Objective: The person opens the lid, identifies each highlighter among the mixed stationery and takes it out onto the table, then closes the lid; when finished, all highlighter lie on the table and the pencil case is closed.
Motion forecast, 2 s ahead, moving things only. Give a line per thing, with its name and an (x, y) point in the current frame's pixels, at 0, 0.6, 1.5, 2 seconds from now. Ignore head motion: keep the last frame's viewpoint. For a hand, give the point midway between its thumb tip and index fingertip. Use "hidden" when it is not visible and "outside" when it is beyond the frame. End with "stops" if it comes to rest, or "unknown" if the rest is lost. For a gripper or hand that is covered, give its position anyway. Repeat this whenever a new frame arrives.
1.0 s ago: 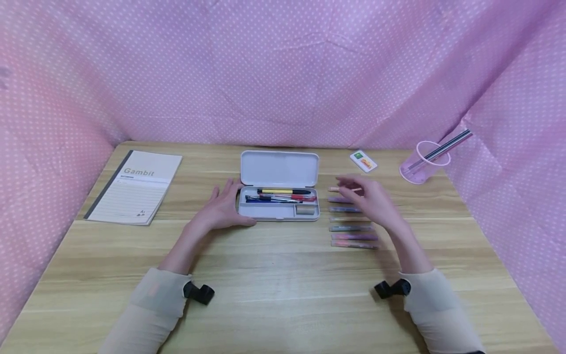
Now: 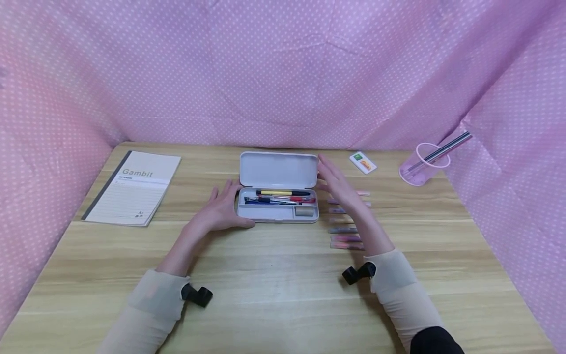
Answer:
white hinged pencil case: (279, 190) (279, 190) (277, 202) (278, 204)
right hand: (319, 158) (313, 161) (294, 187) (288, 207)

